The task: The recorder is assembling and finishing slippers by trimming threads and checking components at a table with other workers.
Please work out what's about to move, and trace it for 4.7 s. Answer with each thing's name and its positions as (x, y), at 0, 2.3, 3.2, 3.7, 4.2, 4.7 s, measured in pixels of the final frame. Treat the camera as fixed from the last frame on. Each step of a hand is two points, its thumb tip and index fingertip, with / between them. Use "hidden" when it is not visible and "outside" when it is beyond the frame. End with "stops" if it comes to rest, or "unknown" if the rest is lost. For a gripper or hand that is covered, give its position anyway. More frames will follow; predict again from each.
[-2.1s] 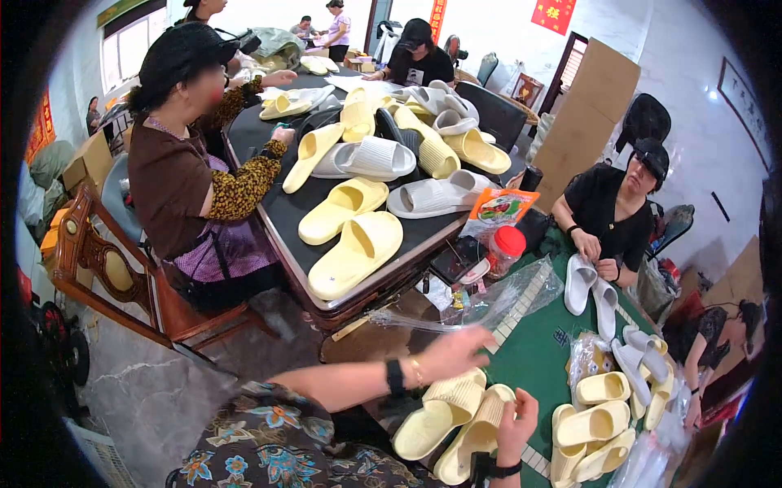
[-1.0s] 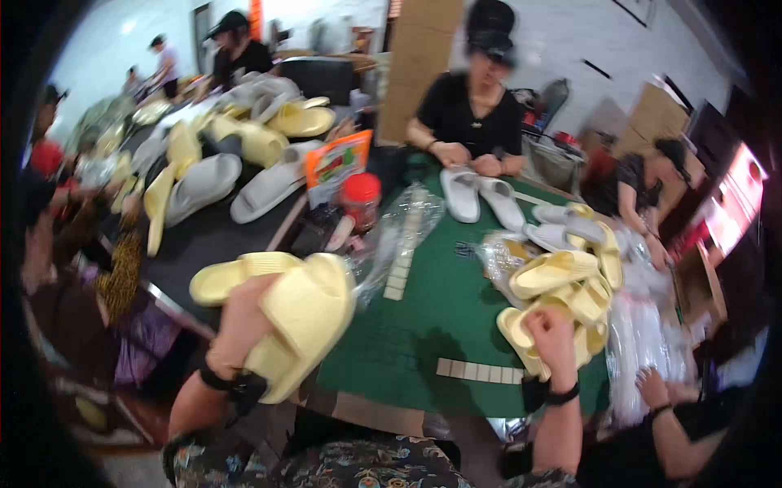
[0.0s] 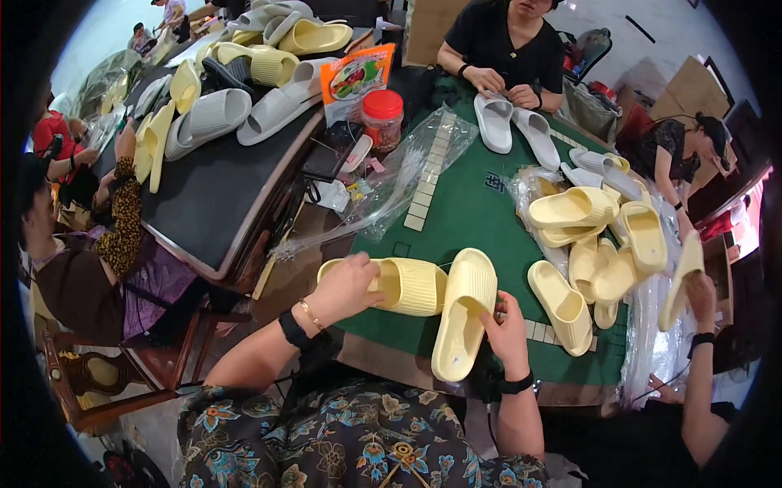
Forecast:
yellow ribbed slipper: (389, 287) (403, 294) stops
yellow ribbed slipper: (464, 314) (442, 308) (455, 299) stops
thin clear plastic tie: hidden hidden (368, 176) (292, 90) (423, 288) (416, 305)
left hand: (372, 305)/(374, 273) (334, 239)/(330, 235) (363, 166)/(366, 177) (292, 84)/(295, 78) (417, 303)/(424, 295) (405, 312)/(410, 305)
right hand: (481, 316)/(496, 293) (445, 331)/(449, 311) (431, 321)/(435, 297) (430, 323)/(431, 297) (436, 319)/(447, 287) (424, 314)/(420, 306)

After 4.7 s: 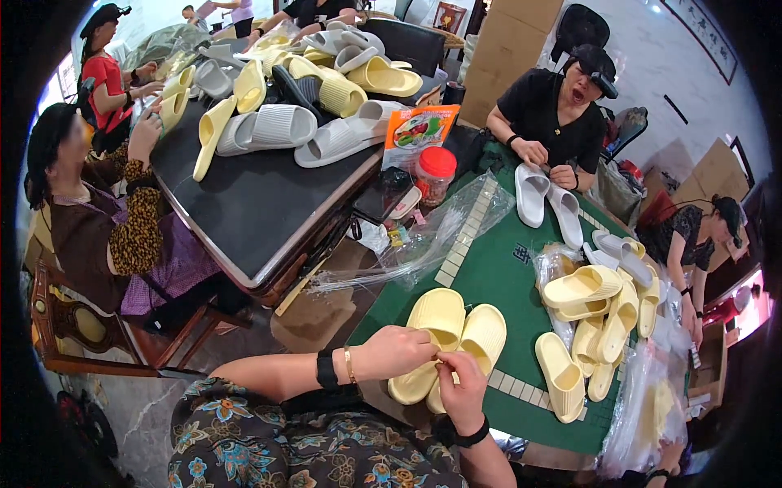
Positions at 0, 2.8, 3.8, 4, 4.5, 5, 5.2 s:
thin clear plastic tie: (436, 355) (464, 394) (434, 408) (423, 420) (448, 369) (457, 357) (465, 350)
left hand: (424, 359)/(430, 354) (406, 397)/(417, 364) (416, 420)/(411, 410) (406, 435)/(394, 424) (426, 381)/(421, 373) (433, 374)/(447, 359) (442, 364)/(451, 351)
right hand: (442, 364)/(441, 356) (475, 395)/(472, 393) (443, 411)/(446, 402) (435, 422)/(438, 418) (461, 380)/(465, 370) (468, 377)/(474, 356) (471, 374)/(479, 354)

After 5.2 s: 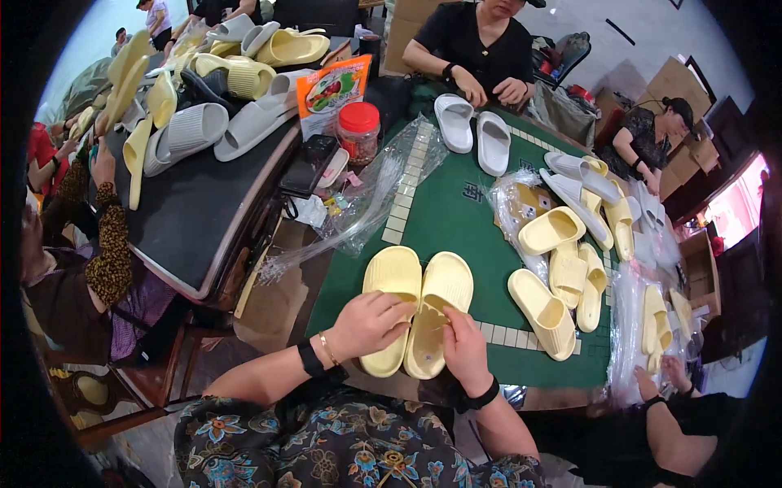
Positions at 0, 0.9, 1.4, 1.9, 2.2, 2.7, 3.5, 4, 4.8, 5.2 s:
thin clear plastic tie: (429, 307) (440, 308) (444, 282) (423, 259) (424, 274) (425, 281) stops
left hand: (407, 328)/(413, 313) (424, 324)/(416, 323) (422, 300)/(410, 303) (390, 249)/(384, 250) (404, 273)/(403, 270) (419, 284)/(417, 282) (418, 288)/(418, 290) stops
right hand: (444, 330)/(446, 308) (457, 311)/(458, 298) (462, 273)/(464, 264) (454, 269)/(454, 261) (443, 286)/(441, 278) (433, 286)/(429, 280) stops

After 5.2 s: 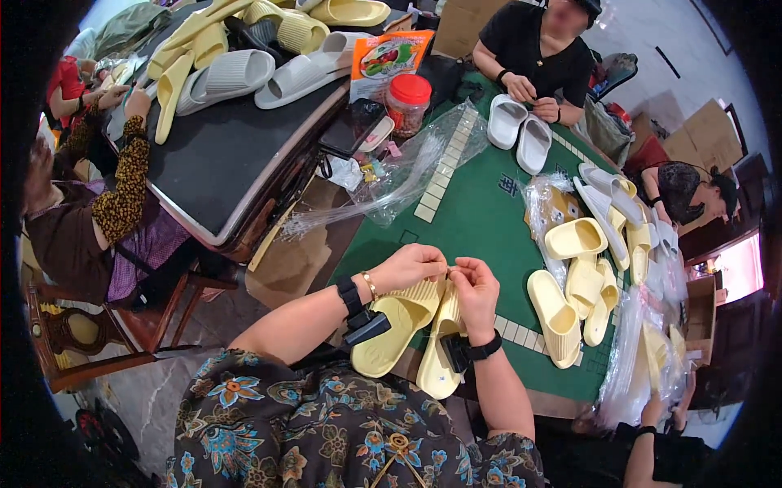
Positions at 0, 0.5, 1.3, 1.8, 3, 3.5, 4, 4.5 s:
gray ribbed slipper: (232, 76) (232, 76) (232, 76) (230, 77) (394, 331) (397, 325) (392, 325) (374, 315)
gray ribbed slipper: (192, 93) (192, 93) (192, 93) (186, 96) (460, 265) (455, 287) (458, 302) (484, 300)
left hand: (446, 267)/(442, 276) (444, 271)/(442, 277) (437, 237)/(438, 237) (227, 88)/(202, 73) (380, 320)/(399, 311) (366, 346)/(354, 315) (351, 332)/(358, 310) (349, 270)/(371, 249)
right hand: (455, 272)/(456, 261) (451, 273)/(452, 263) (476, 271)/(480, 263) (605, 319)/(608, 309) (522, 270)/(516, 269) (491, 270)/(493, 276) (493, 287)/(490, 296) (530, 274)/(530, 270)

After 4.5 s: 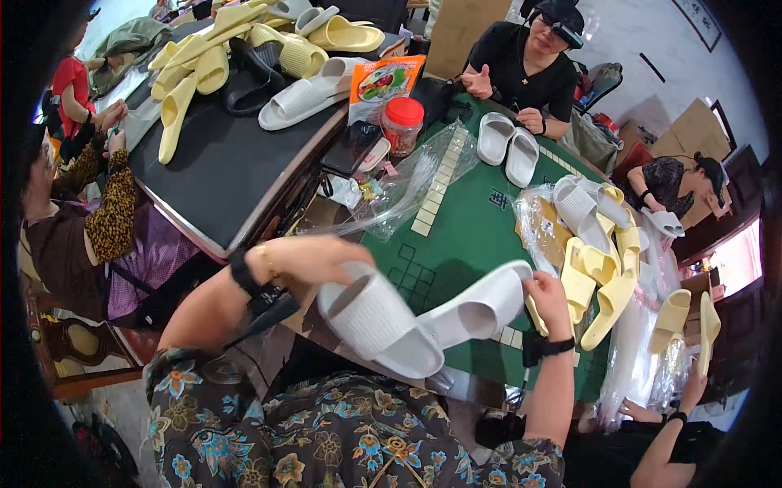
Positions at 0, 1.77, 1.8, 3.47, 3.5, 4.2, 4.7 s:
gray ribbed slipper: (376, 322) (398, 307) stops
gray ribbed slipper: (479, 307) (444, 309) stops
thin clear plastic tie: hidden (451, 340) (451, 338) (368, 375) (367, 375) (415, 299) (441, 277)
left hand: (352, 281)/(371, 261) (447, 348)/(445, 350) (447, 347)/(446, 349) (357, 343)/(353, 348) (357, 341)/(353, 347) (386, 293)/(382, 298) (394, 250)/(380, 253)
right hand: (522, 281)/(521, 277) (474, 289)/(458, 270) (472, 289)/(459, 267) (394, 390)/(403, 393) (392, 391)/(401, 394) (442, 321)/(443, 314) (492, 287)/(494, 284)

